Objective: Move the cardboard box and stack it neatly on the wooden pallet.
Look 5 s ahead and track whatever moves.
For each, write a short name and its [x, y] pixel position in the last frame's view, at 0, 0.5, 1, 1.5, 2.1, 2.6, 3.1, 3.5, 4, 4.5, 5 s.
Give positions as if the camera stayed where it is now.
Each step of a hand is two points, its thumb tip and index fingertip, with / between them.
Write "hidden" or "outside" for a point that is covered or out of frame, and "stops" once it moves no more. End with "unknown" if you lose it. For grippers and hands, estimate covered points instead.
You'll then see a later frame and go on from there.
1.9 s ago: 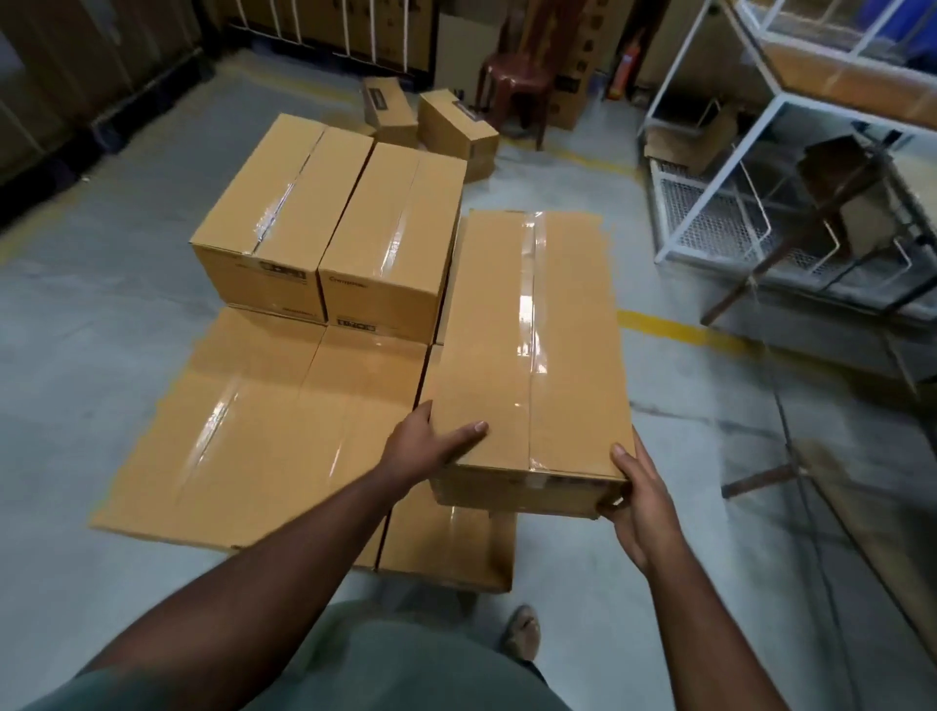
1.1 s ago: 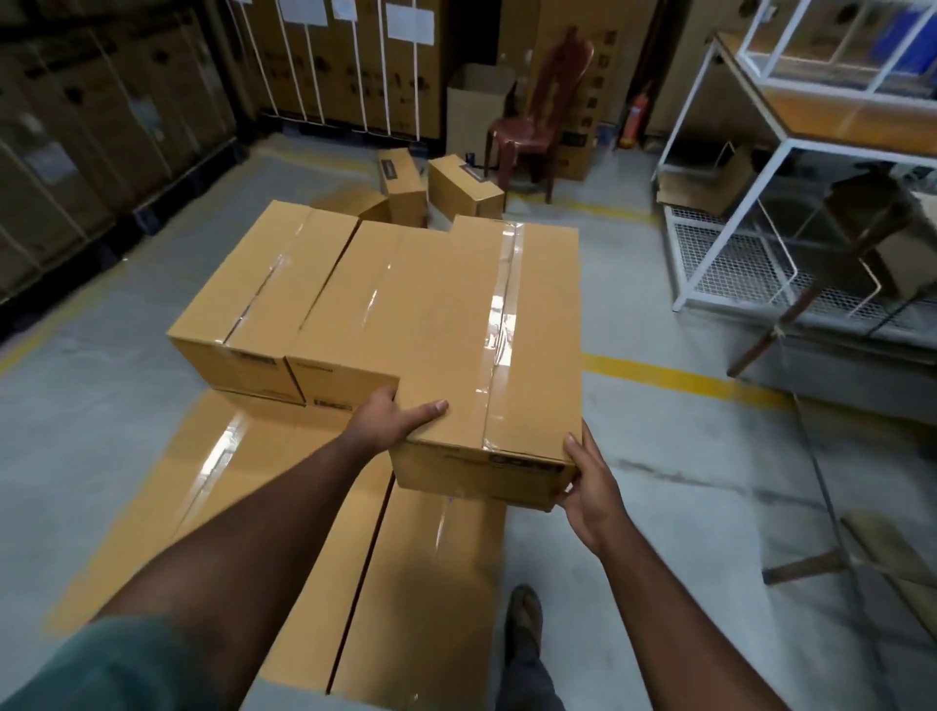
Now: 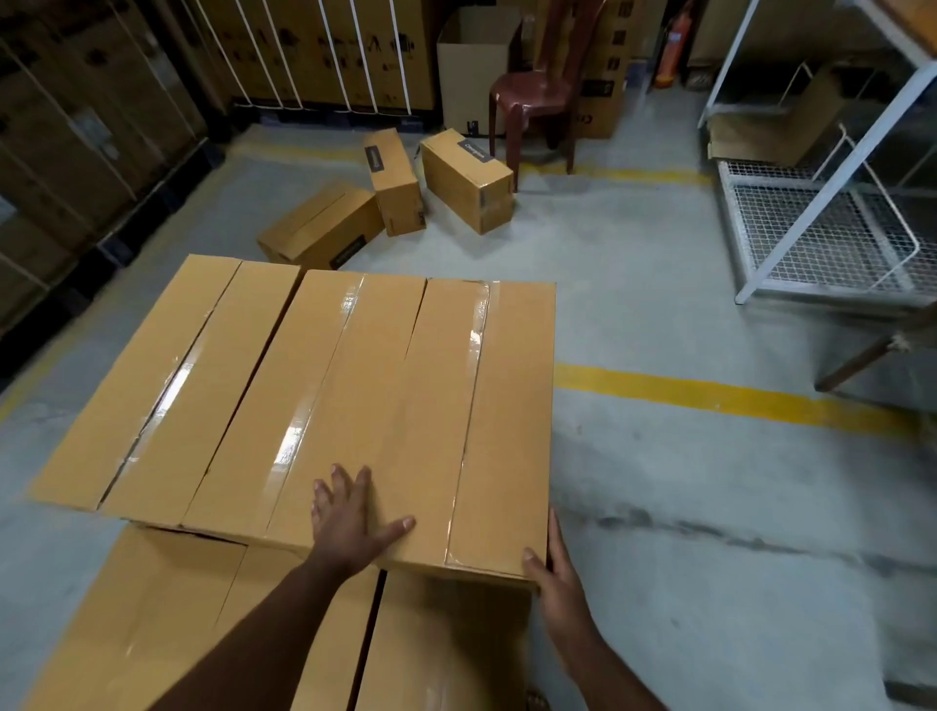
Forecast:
taped cardboard box: [471, 418] [467, 423] [468, 421] [467, 421] [473, 430] [439, 541] [439, 541] [439, 541] hidden hidden hidden
left hand: [411, 521]/[362, 464] [406, 573]/[370, 482] [402, 564]/[369, 484] [375, 568]/[366, 503] [393, 593]/[362, 534] outside unknown
right hand: [522, 554]/[545, 511] [516, 549]/[551, 491] [512, 546]/[552, 498] [493, 570]/[542, 507] [492, 606]/[508, 537] outside unknown

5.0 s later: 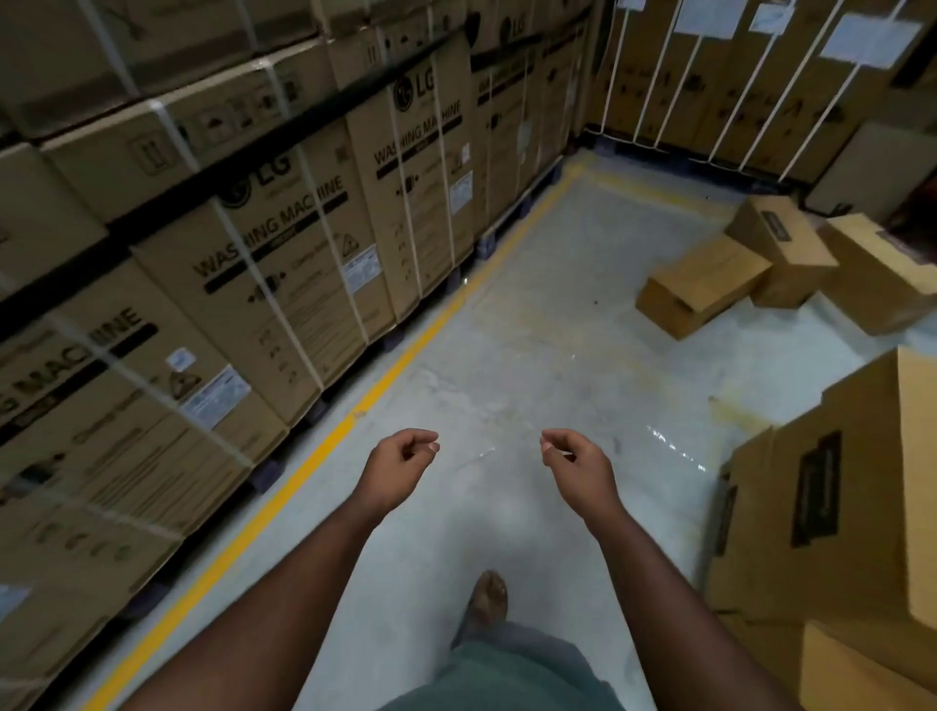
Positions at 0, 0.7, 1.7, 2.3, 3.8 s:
taped cardboard box: [703, 284] [703, 284] [703, 284] [703, 284] [691, 185]
left hand: [433, 451]/[439, 445] [523, 214]/[526, 217] [683, 171]/[685, 173] [675, 268]/[657, 267] [660, 134]/[655, 155]
right hand: [545, 447]/[540, 439] [594, 220]/[593, 219] [720, 179]/[720, 176] [691, 281]/[716, 294] [735, 153]/[742, 163]

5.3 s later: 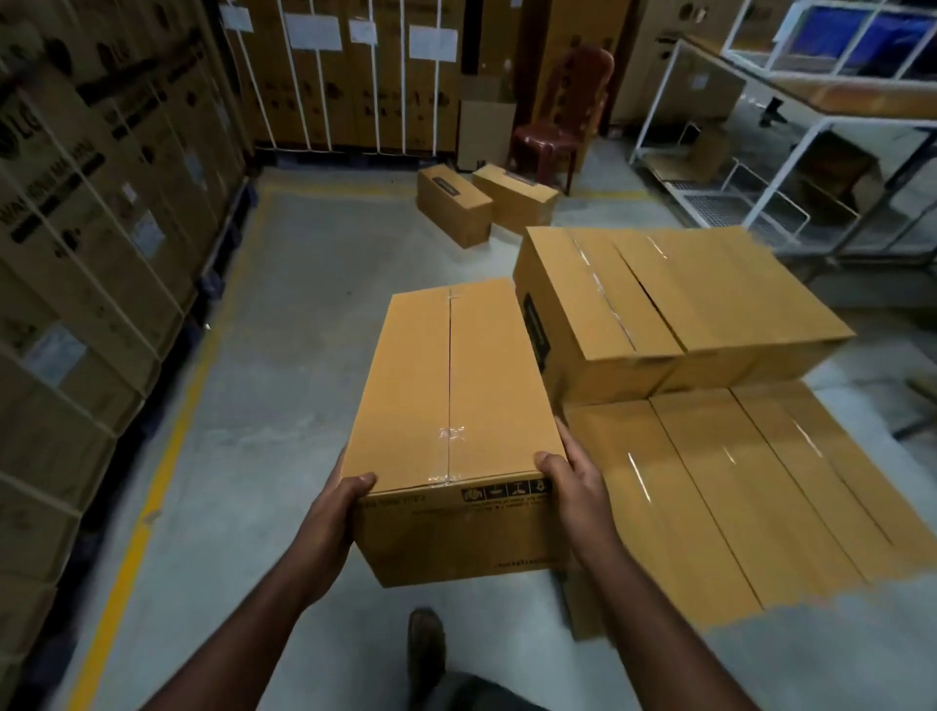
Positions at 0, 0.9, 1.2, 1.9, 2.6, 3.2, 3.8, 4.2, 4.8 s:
taped cardboard box: [454, 418] [712, 552] [698, 531] [643, 480] [632, 484] [653, 459] stops
left hand: [369, 472]/[375, 440] outside/[813, 692] outside/[790, 630] [754, 628]/[708, 568] [756, 622]/[704, 563] [662, 580]/[648, 566] [393, 511]/[395, 496] [353, 347]/[358, 337] [345, 194]/[348, 195]
right hand: [537, 456]/[552, 419] outside outside/[909, 606] [832, 579]/[814, 551] [834, 596]/[809, 570] [723, 531]/[704, 514] [486, 434]/[476, 427] [445, 319]/[441, 317] [409, 182]/[408, 183]

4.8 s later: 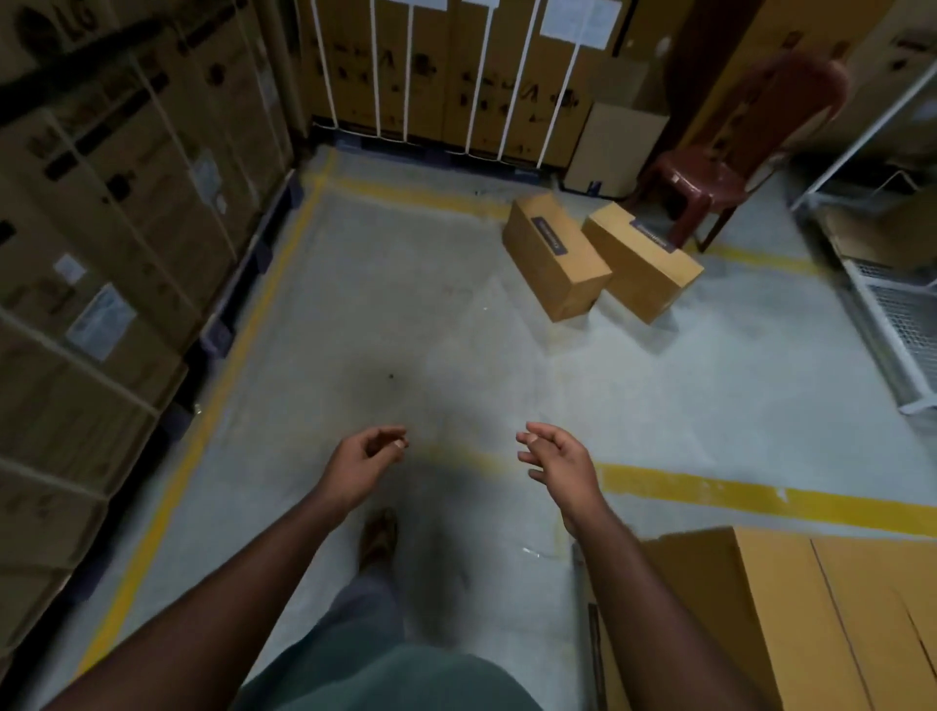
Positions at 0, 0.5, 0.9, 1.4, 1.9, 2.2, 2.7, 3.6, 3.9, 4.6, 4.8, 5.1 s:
Crompton cardboard box: [555, 255] [555, 255] [555, 255] [555, 255] [538, 242] [524, 256] [493, 246] [426, 303] [397, 416] outside outside hidden
left hand: [397, 448]/[402, 436] [465, 241]/[470, 238] [521, 189]/[520, 192] [560, 210]/[554, 219] [571, 240]/[541, 254] [547, 237]/[523, 250] [510, 240]/[495, 258] [504, 281]/[494, 317] [492, 383]/[486, 438] outside outside unknown
right hand: [531, 440]/[526, 431] [560, 250]/[555, 246] [608, 189]/[604, 190] [591, 216]/[591, 221] [585, 237]/[581, 248] [566, 257]/[576, 272] [536, 229]/[532, 230] [450, 216]/[422, 224] [411, 302]/[376, 311] outside unknown

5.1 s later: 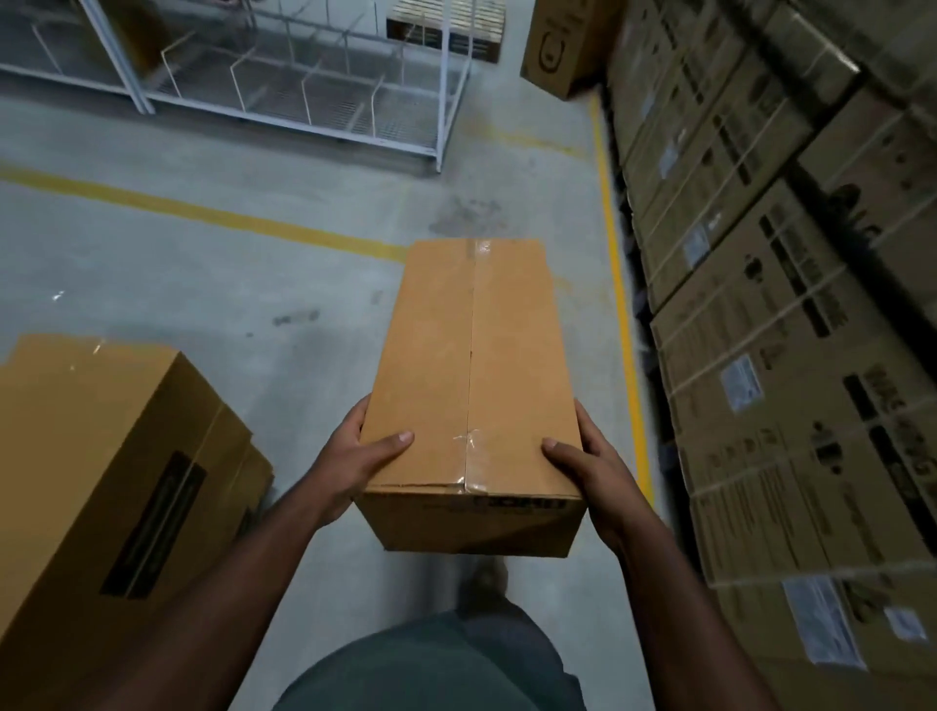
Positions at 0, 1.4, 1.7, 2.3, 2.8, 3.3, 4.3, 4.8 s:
Crompton cardboard box: [473, 384] [59, 169] outside outside outside outside outside outside
left hand: [414, 432]/[393, 396] [74, 133]/[40, 156] outside outside outside [2, 285]/[9, 361] [25, 326]/outside outside
right hand: [544, 441]/[557, 396] [91, 71]/[63, 63] outside outside outside outside outside outside

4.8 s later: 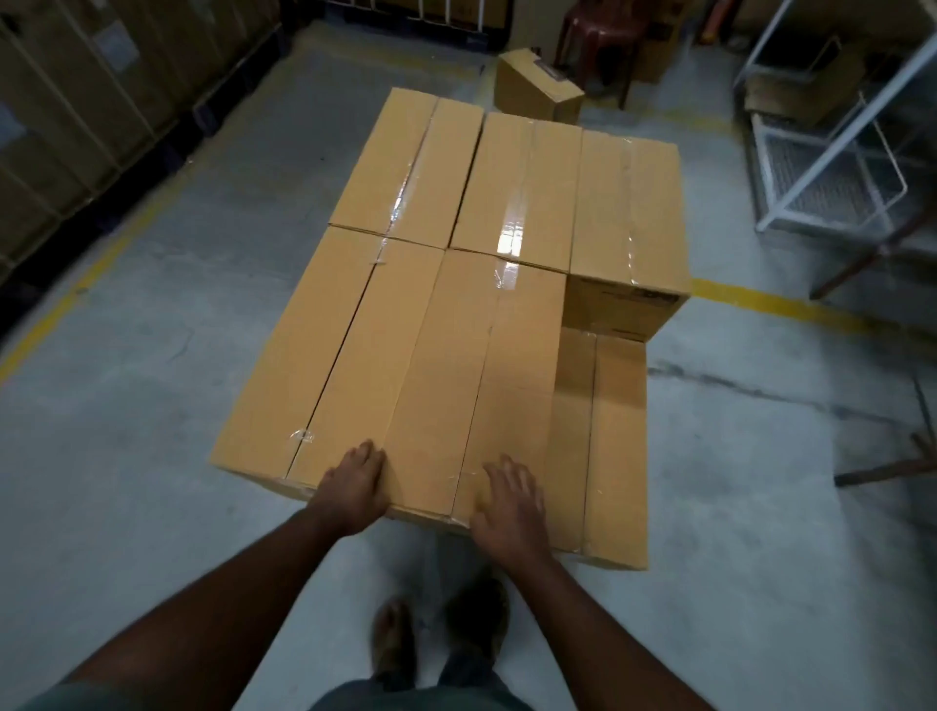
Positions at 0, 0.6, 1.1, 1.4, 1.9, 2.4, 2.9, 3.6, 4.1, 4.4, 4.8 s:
Crompton cardboard box: [476, 384] [545, 361] [545, 361] hidden hidden hidden hidden hidden hidden hidden hidden
left hand: [389, 496]/[378, 444] [34, 486]/[46, 471] outside outside [4, 126]/[15, 123] [176, 22]/[185, 26] outside outside [526, 7]/[527, 10] [537, 61]/[531, 67] [544, 64]/[525, 89]
right hand: [482, 511]/[489, 462] [170, 419]/[158, 400] outside outside [93, 102]/[95, 97] [223, 23]/[229, 23] outside outside [543, 9]/[542, 12] [555, 61]/[556, 60] [550, 70]/[547, 73]

